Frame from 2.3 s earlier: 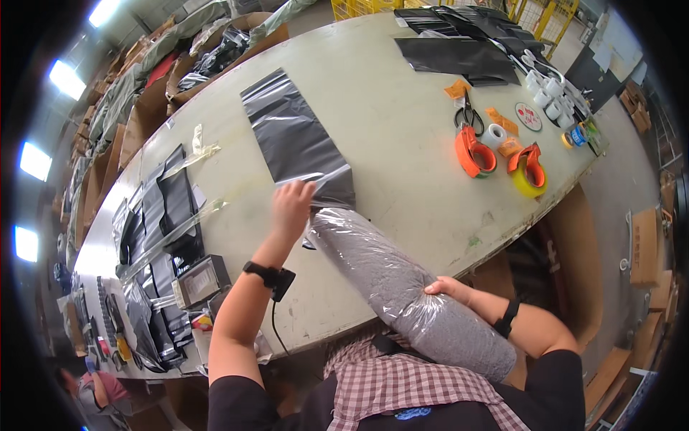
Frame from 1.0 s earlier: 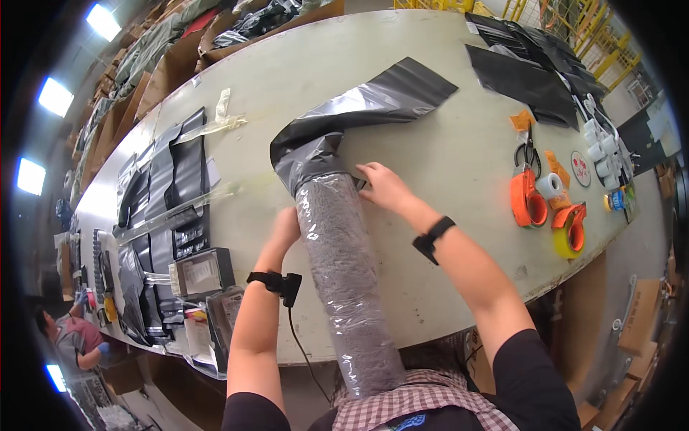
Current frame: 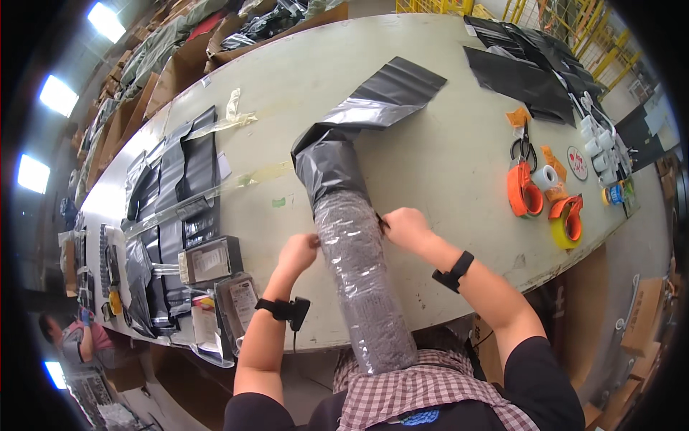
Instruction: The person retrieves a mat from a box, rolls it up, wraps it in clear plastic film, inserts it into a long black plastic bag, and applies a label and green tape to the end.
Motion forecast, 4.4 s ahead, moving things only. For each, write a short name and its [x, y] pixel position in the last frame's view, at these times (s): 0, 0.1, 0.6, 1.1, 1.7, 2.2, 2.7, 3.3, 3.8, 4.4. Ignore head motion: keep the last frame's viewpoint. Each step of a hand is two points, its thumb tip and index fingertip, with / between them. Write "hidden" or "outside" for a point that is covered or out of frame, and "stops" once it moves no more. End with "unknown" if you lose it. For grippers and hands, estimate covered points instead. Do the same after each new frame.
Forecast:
long black plastic bag: [350, 121] [355, 118] [351, 115] [347, 111] [344, 117] [340, 134] [344, 129] stops
left hand: [315, 241]/[315, 240] [301, 203]/[306, 195] [331, 189]/[319, 173] [338, 187]/[338, 178] [323, 202]/[314, 180] [324, 232]/[321, 229] [329, 221]/[327, 214] [318, 219]/[320, 212] [358, 202]/[331, 188] [366, 195]/[332, 187]
right hand: [383, 226]/[387, 226] [385, 199]/[385, 197] [350, 185]/[356, 175] [345, 174]/[347, 168] [393, 187]/[393, 190] [393, 222]/[395, 221] [387, 213]/[387, 211] [399, 228]/[402, 229] [367, 193]/[363, 190] [366, 190]/[368, 188]

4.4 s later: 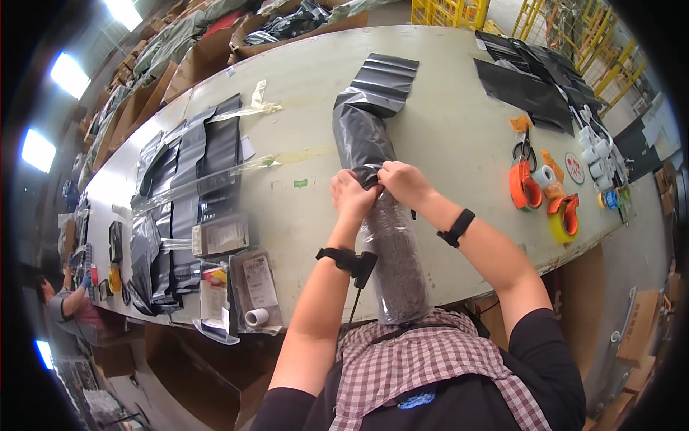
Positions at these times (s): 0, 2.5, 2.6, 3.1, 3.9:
long black plastic bag: [363, 119] [376, 172] [379, 168] [363, 155] [349, 164]
rolled grey mat in clear film: [390, 237] [390, 237] [429, 270] [408, 241] hidden
left hand: [382, 182]/[350, 173] [383, 284]/[384, 284] [390, 278]/[389, 281] [387, 273]/[382, 275] [360, 279]/[356, 282]
right hand: [382, 176]/[385, 176] [457, 282]/[452, 288] [449, 284]/[434, 297] [403, 243]/[391, 255] [395, 269]/[389, 259]

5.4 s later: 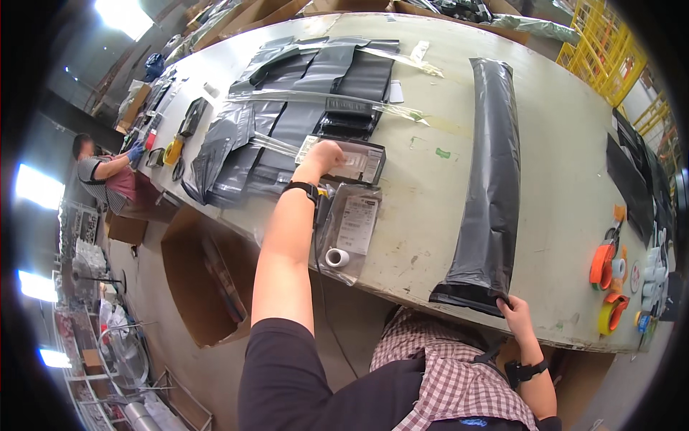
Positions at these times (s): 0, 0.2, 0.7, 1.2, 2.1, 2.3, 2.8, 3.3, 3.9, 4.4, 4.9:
long black plastic bag: [494, 183] [490, 180] [496, 177] [495, 180] [495, 185] [491, 187] [488, 188] [486, 189] [493, 181] [503, 211] [496, 204]
left hand: [340, 161]/[342, 157] [333, 159]/[336, 157] [340, 163]/[346, 160] [342, 161]/[347, 157] [450, 315]/[450, 310] [448, 311]/[453, 308] [485, 305]/[483, 299] [297, 350]/[294, 345] [480, 251]/[498, 230] [470, 288]/[466, 271] [468, 227]/[459, 213]
right hand: [498, 297]/[499, 305] [491, 297]/[494, 303] [494, 295]/[496, 302] [495, 293]/[498, 301] [482, 292]/[476, 293] [489, 303]/[490, 295] [494, 294]/[486, 300] [506, 297]/[501, 284] [485, 292]/[478, 283] [532, 242]/[527, 261] [511, 234]/[508, 255]

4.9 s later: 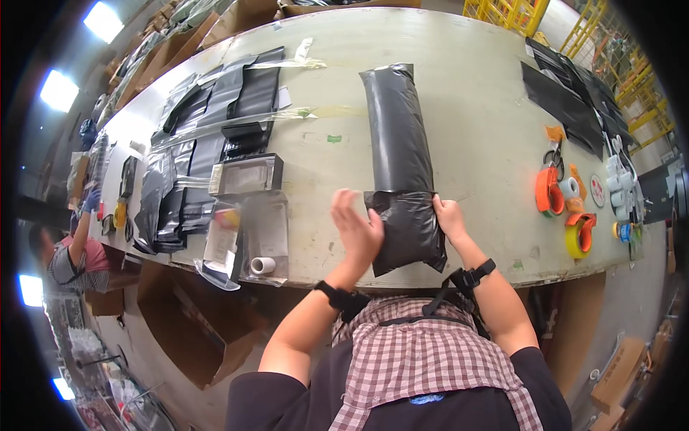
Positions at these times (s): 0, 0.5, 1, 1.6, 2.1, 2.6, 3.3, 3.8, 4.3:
long black plastic bag: [401, 167] [407, 168] [400, 187] [387, 191] [381, 188] stops
white shipping label: [276, 229] [276, 229] [278, 212] [281, 213] [357, 209] [375, 215] [365, 238] [376, 249] [405, 181]
left hand: [371, 199]/[355, 189] [395, 219]/[391, 214] [293, 219]/[275, 217] [284, 218]/[283, 220] [370, 215]/[362, 211] [366, 261]/[370, 256] [369, 262]/[370, 261] [351, 267]/[350, 264] [265, 366]/[259, 364]
right hand: [433, 191]/[439, 212] [414, 193]/[436, 168] [419, 232]/[435, 193] [418, 235]/[411, 223] [385, 216]/[362, 219] [384, 191]/[385, 185] [376, 225]/[377, 215] [409, 231]/[404, 239] [427, 203]/[409, 189]

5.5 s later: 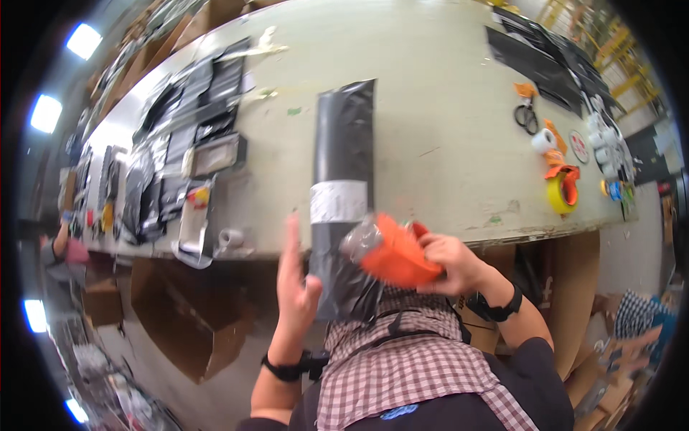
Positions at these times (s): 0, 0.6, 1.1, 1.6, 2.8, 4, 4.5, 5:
long black plastic bag: [342, 194] [342, 194] [333, 204] [278, 210] [274, 220] stops
white shipping label: [339, 201] [339, 201] [319, 200] hidden hidden hidden hidden hidden
orange tape dispenser with green-printed tape: [393, 253] [466, 277] [381, 296] [327, 299] [413, 308] [413, 385] [398, 391] [393, 355]
left hand: [325, 280]/[311, 229] [261, 265]/[266, 269] [318, 279]/[317, 270] [305, 291]/[275, 273] [313, 242]/[378, 238] [339, 358]/[355, 355] [337, 360]/[342, 354] [278, 298]/[276, 295]
right hand: [422, 280]/[430, 262] [478, 275]/[481, 278] [389, 291]/[404, 288] [366, 299]/[373, 290] [485, 296]/[454, 301] [479, 354]/[473, 341] [468, 354]/[464, 341] [468, 334]/[467, 327]

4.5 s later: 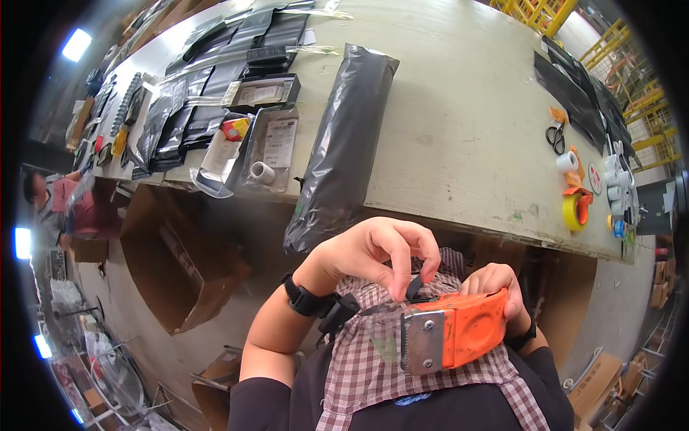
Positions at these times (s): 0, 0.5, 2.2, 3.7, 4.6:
long black plastic bag: [344, 147] [344, 147] [344, 149] outside hidden
orange tape dispenser with green-printed tape: [456, 332] [463, 286] [434, 235] [499, 164] [499, 164]
left hand: [395, 295]/[401, 289] [323, 229]/[319, 227] [324, 209]/[313, 200] [428, 21]/[427, 12] [301, 225]/[311, 215]
right hand: [509, 310]/[496, 306] [509, 291]/[500, 293] [444, 222]/[449, 225] [594, 58]/[562, 19] [417, 206]/[417, 183]

